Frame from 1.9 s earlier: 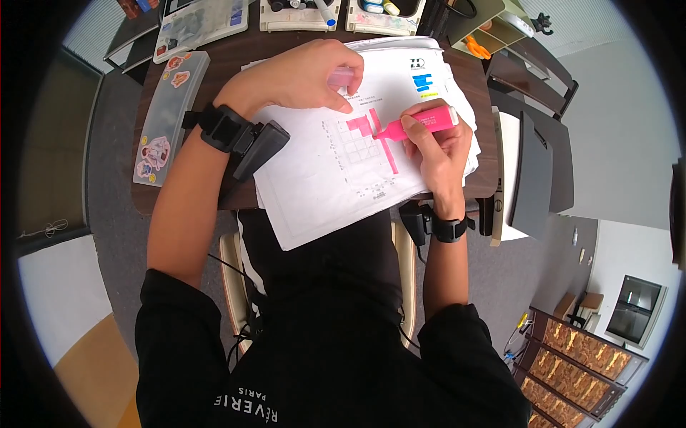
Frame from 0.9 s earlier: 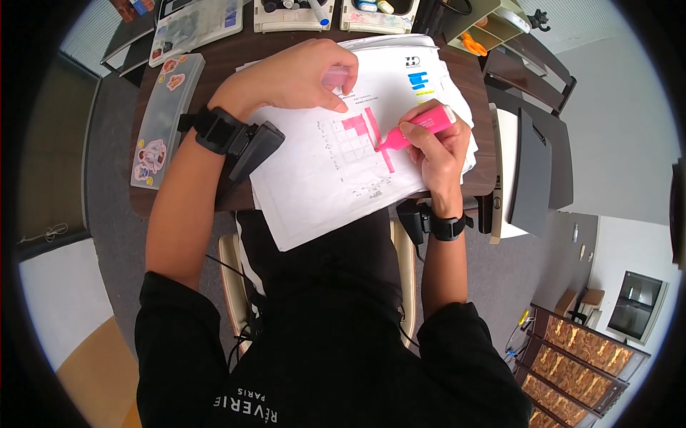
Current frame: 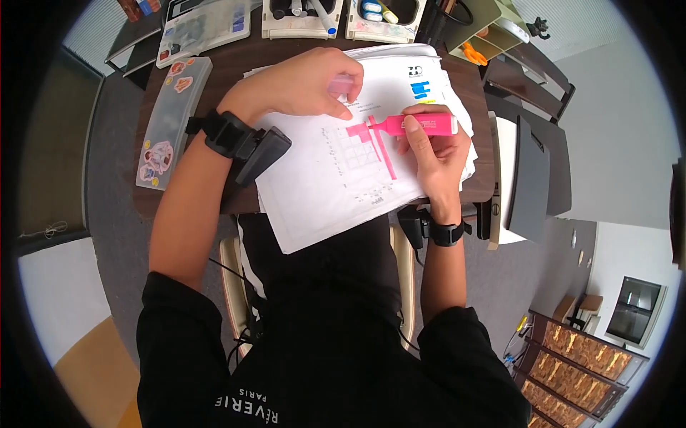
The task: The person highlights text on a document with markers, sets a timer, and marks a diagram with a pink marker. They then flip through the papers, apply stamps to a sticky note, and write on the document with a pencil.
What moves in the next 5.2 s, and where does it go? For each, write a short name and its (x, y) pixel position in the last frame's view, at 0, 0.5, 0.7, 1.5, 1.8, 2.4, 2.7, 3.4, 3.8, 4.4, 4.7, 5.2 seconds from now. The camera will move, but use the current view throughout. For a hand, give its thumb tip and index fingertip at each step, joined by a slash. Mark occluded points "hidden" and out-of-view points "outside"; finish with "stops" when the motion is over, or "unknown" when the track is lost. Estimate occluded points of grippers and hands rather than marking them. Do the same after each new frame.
pink highlighter: (418, 125) (422, 118) (420, 122) (414, 123) (426, 119) (428, 61) (422, 67) (416, 69) (417, 71) (416, 69) (420, 67) (420, 64)
translucent pink highlighter cap: (341, 86) (340, 86) (341, 86) (345, 88) (346, 86) (335, 69) stops
left hand: (347, 118)/(344, 96) (347, 116)/(342, 95) (345, 118)/(341, 96) (348, 120)/(339, 97) (352, 114)/(342, 96) (347, 82)/(346, 73) (350, 81)/(350, 72) (350, 82)/(361, 71) stops
right hand: (405, 121)/(407, 115) (407, 115)/(414, 102) (402, 120)/(409, 108) (406, 121)/(409, 110) (417, 116)/(420, 106) (423, 58)/(418, 51) (413, 73)/(409, 64) (410, 78)/(403, 66) (409, 80)/(403, 70) (409, 75)/(403, 72) (412, 74)/(406, 69) (412, 69)/(406, 66)

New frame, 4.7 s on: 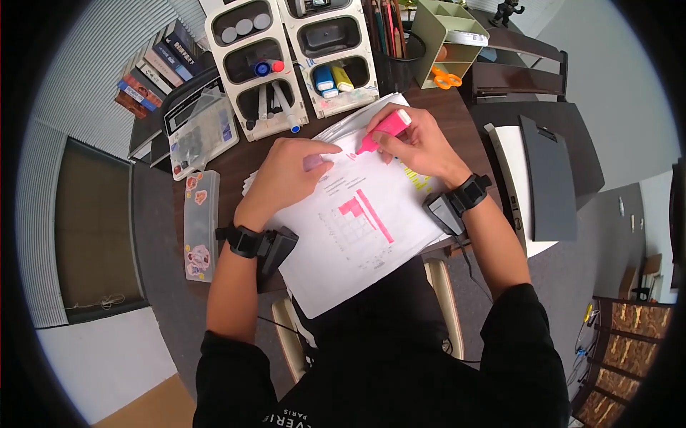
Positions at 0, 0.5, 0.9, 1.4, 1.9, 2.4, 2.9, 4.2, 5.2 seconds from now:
pink highlighter: (384, 129) (384, 126) (395, 124) (394, 130) (380, 140) (380, 142) (385, 135) (388, 132) (399, 120)
right hand: (378, 139)/(373, 136) (377, 134)/(371, 133) (385, 127)/(381, 126) (383, 137)/(381, 137) (373, 151)/(367, 147) (377, 153)/(370, 149) (378, 142)/(371, 142) (375, 139)/(377, 138) (386, 122)/(386, 122)

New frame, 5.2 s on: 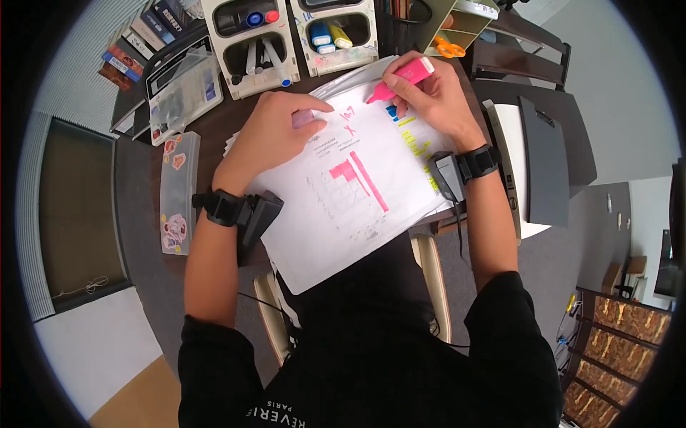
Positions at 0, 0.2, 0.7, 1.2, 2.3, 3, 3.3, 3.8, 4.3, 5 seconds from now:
pink highlighter: (401, 79) (398, 82) (398, 83) (401, 83) (406, 84) (438, 70) (420, 92) (412, 96) (419, 96) (411, 98)
right hand: (387, 80)/(387, 81) (385, 83)/(383, 81) (385, 87)/(380, 86) (390, 85)/(385, 86) (392, 86)/(391, 88) (428, 66)/(422, 68) (410, 90)/(403, 89) (403, 96)/(398, 94) (410, 93)/(404, 93) (401, 98)/(397, 95)

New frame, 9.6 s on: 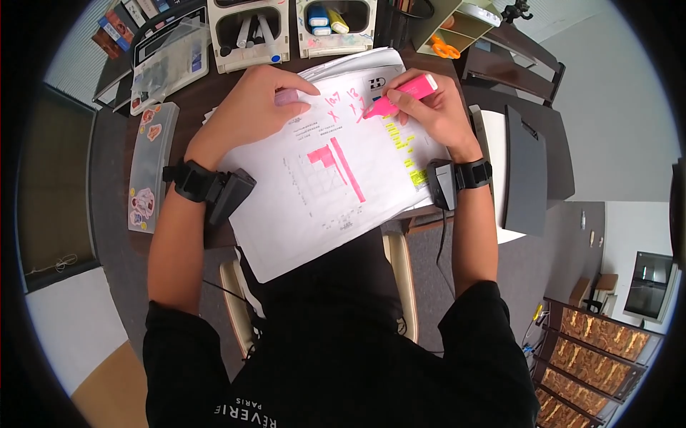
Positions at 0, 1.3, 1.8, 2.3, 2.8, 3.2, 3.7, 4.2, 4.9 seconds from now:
pink highlighter: (401, 95) (402, 96) (401, 95) (401, 95) (401, 95) (402, 84) (405, 81) (406, 85) (398, 86)
right hand: (391, 98)/(386, 93) (390, 98)/(386, 93) (390, 97)/(386, 93) (391, 97)/(387, 94) (391, 97)/(387, 93) (391, 85)/(387, 81) (396, 84)/(388, 77) (396, 94)/(391, 85) (392, 93)/(385, 80)

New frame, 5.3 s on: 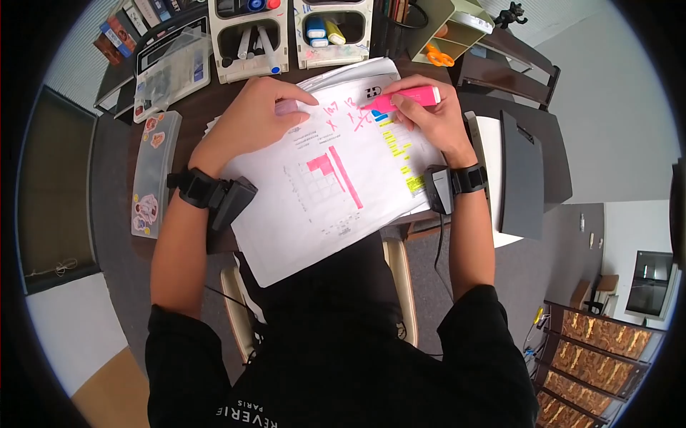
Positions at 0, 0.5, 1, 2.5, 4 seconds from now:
right hand: (391, 100)/(386, 93) (384, 110)/(383, 107) (387, 111)/(384, 109) (395, 101)/(391, 103) (394, 100)/(391, 101)

